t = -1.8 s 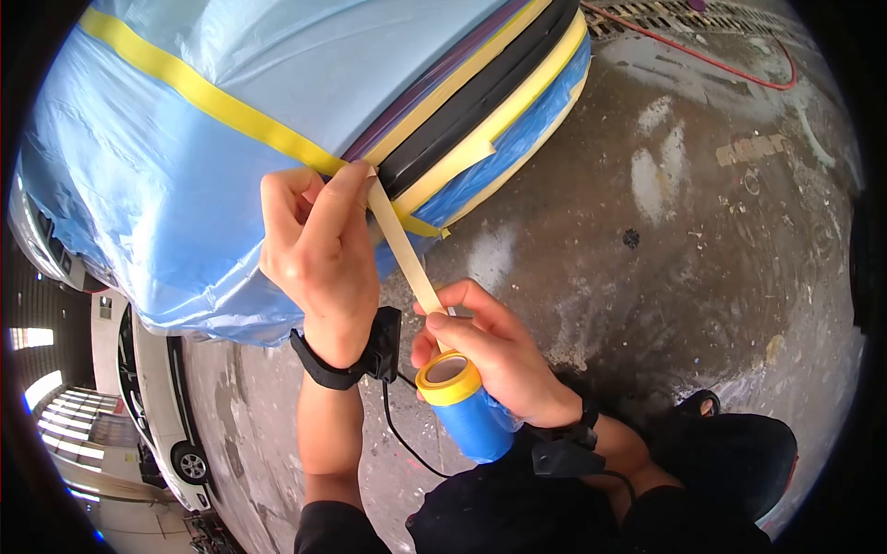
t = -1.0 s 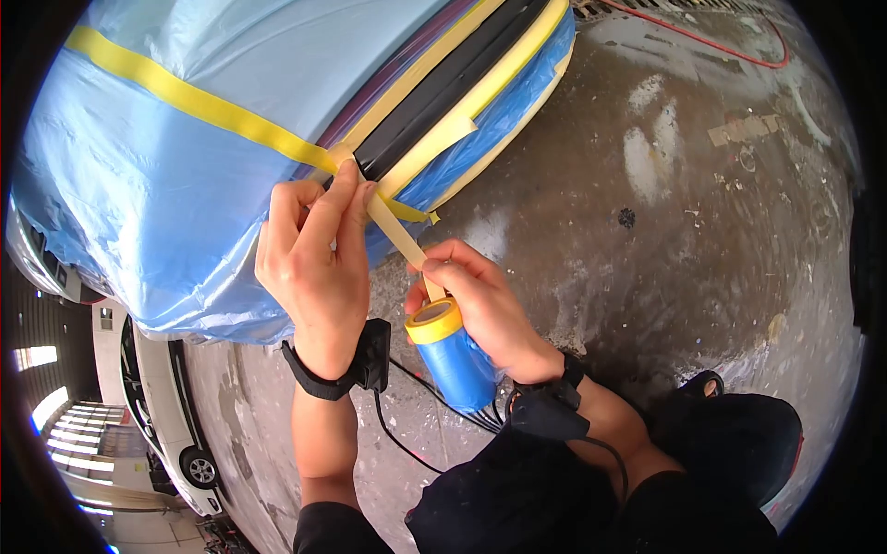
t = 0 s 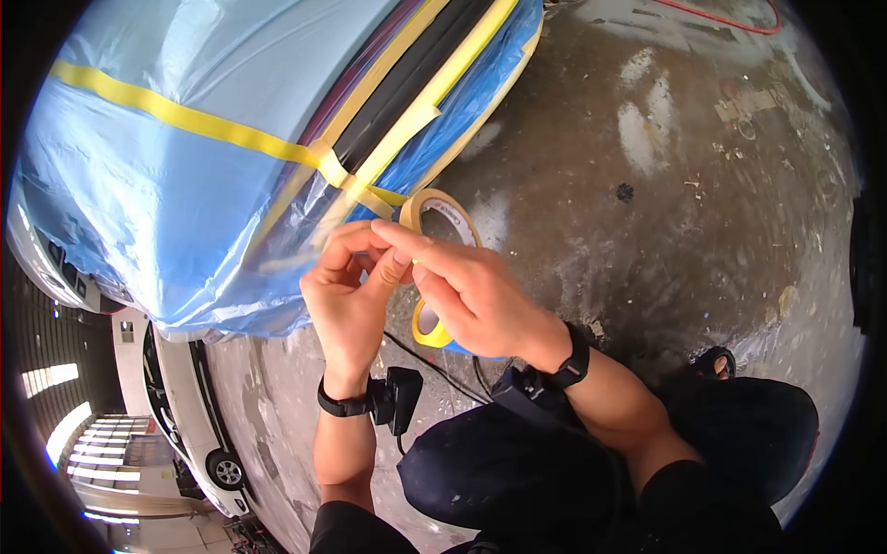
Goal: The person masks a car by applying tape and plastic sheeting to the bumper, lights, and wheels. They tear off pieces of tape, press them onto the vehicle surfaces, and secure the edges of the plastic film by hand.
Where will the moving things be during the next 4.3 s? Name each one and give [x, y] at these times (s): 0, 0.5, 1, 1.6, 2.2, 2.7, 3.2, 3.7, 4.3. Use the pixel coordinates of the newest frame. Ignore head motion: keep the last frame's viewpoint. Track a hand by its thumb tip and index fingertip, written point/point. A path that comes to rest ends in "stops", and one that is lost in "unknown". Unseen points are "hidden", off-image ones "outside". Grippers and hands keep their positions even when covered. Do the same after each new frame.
beige masking tape roll: [441, 230] [431, 238] [423, 229] [422, 227] [424, 227] [429, 268] [525, 225] [599, 145] [651, 83]
blue masking film roll with yellow tape edge: [443, 330] [476, 307] [471, 294] [468, 290] [467, 295] [454, 267] [542, 248] [605, 207] [669, 133]
left hand: [410, 252]/[395, 234] [309, 180]/[301, 183] [321, 170]/[312, 174] [327, 171]/[316, 166] [347, 179]/[333, 169] [347, 182]/[333, 156] [410, 152]/[420, 102] [443, 29]/[442, 24] [418, 33]/[422, 26]
right hand: [424, 272]/[388, 219] [412, 225]/[407, 232] [413, 208]/[412, 224] [414, 205]/[412, 221] [419, 205]/[408, 221] [446, 213]/[433, 229] [550, 182]/[533, 187] [613, 130]/[599, 128] [658, 71]/[646, 70]

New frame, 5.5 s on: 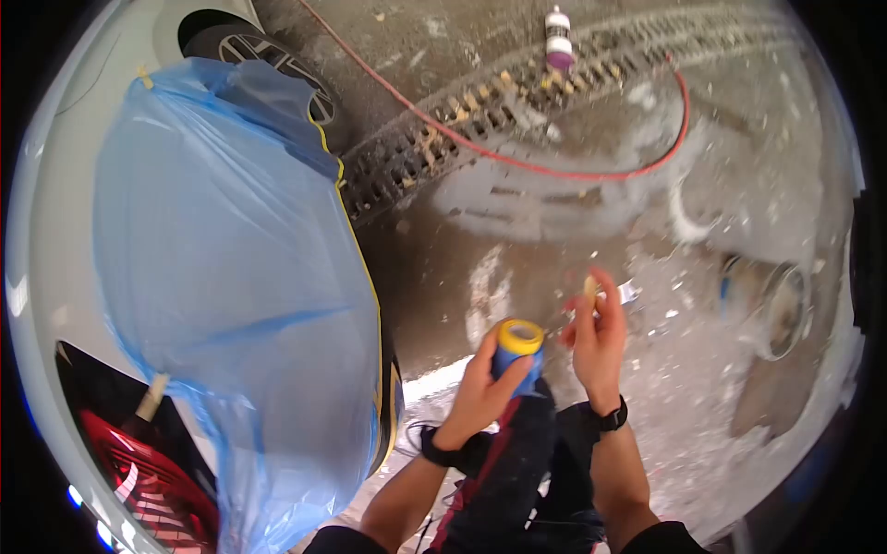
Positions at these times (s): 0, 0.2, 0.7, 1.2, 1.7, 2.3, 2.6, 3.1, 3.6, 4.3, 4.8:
beige masking tape roll: [590, 294] [577, 237] outside [155, 14] [244, 98] [326, 157] [313, 165] [311, 179] [299, 175] [288, 171] [187, 87]
blue masking film roll with yellow tape edge: [518, 355] [488, 322] outside [159, 7] [285, 66] [359, 138] [344, 142] [341, 156] [330, 155] [324, 152] [230, 85]
blue plastic sheet with yellow taped edge: hidden hidden hidden hidden hidden [377, 160] [369, 171] [358, 177] [351, 174] [352, 164] [286, 114]
left hand: [530, 360]/[516, 320] [496, 313]/[486, 248] outside [153, 9]/[150, 21] [282, 89]/[284, 88] [358, 191]/[357, 189] [349, 215]/[349, 212] [332, 210]/[333, 208] [329, 198]/[324, 204] [345, 168]/[336, 188] [334, 155]/[327, 180]
right hand: [577, 303]/[584, 273] [557, 288]/[550, 213] outside outside/[160, 0] [287, 47]/[278, 68] [370, 136]/[353, 141] [350, 145]/[340, 145] [345, 160]/[336, 160] [335, 160]/[326, 156] [329, 158]/[319, 154] [241, 86]/[226, 84]

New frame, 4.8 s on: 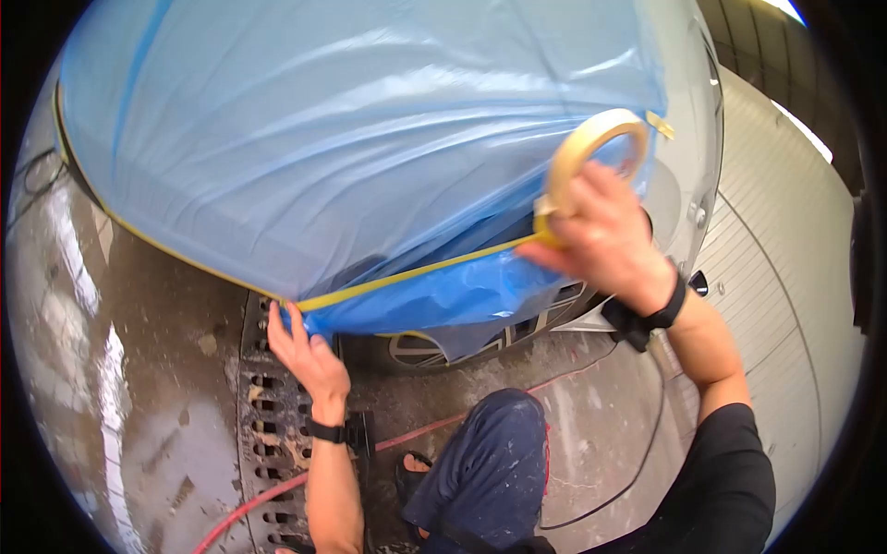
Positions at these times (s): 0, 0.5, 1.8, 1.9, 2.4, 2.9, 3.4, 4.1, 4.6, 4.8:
beige masking tape roll: [599, 161] [727, 146] [640, 279] [642, 268] [648, 229] [603, 297] [594, 326] [555, 349] [544, 348] [539, 345]
blue masking film roll with yellow tape edge: [549, 233] [678, 182] [611, 324] [607, 304] [593, 248] [565, 323] [562, 339] [548, 382] [536, 365] [530, 363]
blue plastic sheet with yellow taped edge: [430, 294] [595, 222] [712, 204] [712, 204] [540, 225] [511, 260] [480, 257] [472, 269] stops
left hand: [321, 332]/[292, 298] [614, 210]/[608, 171] [700, 192]/[715, 176] [698, 207]/[719, 189] [328, 337]/[312, 304] [342, 391]/[342, 383] [411, 397]/[411, 394] [553, 354]/[558, 347] [550, 321]/[554, 318] [535, 343]/[545, 334]
right hand: [532, 251]/[557, 226] [660, 192]/[680, 179] [626, 283]/[629, 283] [617, 263]/[620, 268] [620, 214]/[613, 214] [586, 292]/[580, 295] [573, 318]/[571, 325] [544, 367]/[541, 366] [546, 341]/[542, 343] [542, 340]/[538, 342]

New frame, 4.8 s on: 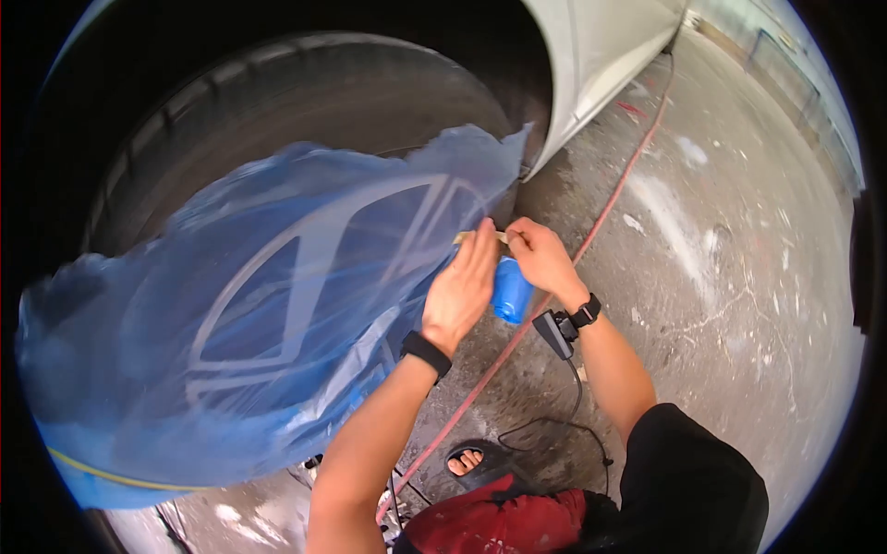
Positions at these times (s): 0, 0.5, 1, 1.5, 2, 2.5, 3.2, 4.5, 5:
beige masking tape roll: [510, 244] [385, 388] [259, 512] [243, 526] [257, 513] [264, 502] [265, 502] [321, 506] [254, 525]
blue masking film roll with yellow tape edge: [510, 289] [528, 340] outside outside [286, 547] [278, 526] [284, 531] [330, 527] [288, 553]
left hand: [481, 276]/[491, 244] [493, 316]/[485, 277] [264, 509]/[263, 506] [235, 491]/[235, 493] [239, 495]/[221, 486] [228, 487]/[224, 487] [219, 481]/[217, 485] [230, 476]/[237, 485] [244, 522]/[244, 518]
right hand: [509, 235]/[508, 237] [514, 286]/[505, 271] [275, 523]/[232, 497] [245, 527]/[224, 500] [252, 512]/[242, 489] [248, 495]/[253, 489] [250, 499]/[258, 488] [297, 501]/[301, 482] [257, 523]/[230, 503]

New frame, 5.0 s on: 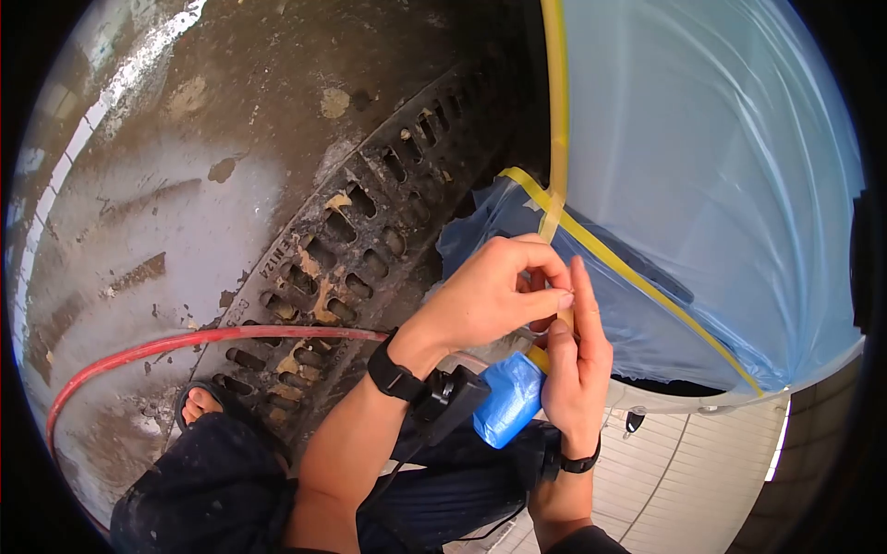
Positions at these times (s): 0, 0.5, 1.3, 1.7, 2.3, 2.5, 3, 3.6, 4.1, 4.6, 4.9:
beige masking tape roll: [559, 327] [547, 295] [532, 297] [499, 306] [577, 304] [608, 282] [610, 272] [609, 279] [613, 342] [592, 324] [536, 325]
blue masking film roll with yellow tape edge: [510, 396] [506, 403] [526, 363] [557, 308] [559, 412] [603, 394] [605, 379] [608, 376] [620, 416] [585, 370] [587, 332]
left hand: [565, 304]/[561, 296] [535, 158]/[531, 165] [545, 220]/[536, 180] [544, 239]/[543, 176] [533, 200]/[527, 200] [529, 170]/[525, 177] [536, 168]/[530, 175] [537, 185]/[527, 181] [565, 212]/[543, 187] [591, 246]/[543, 181] [597, 257]/[542, 187]
right hand: [554, 325]/[579, 260] [556, 310]/[582, 256] [546, 283]/[538, 265] [546, 275]/[525, 268] [593, 324]/[639, 243] [641, 301]/[662, 228] [649, 283]/[660, 221] [653, 281]/[657, 229] [637, 327]/[621, 303] [600, 308]/[594, 308] [588, 310]/[573, 305]

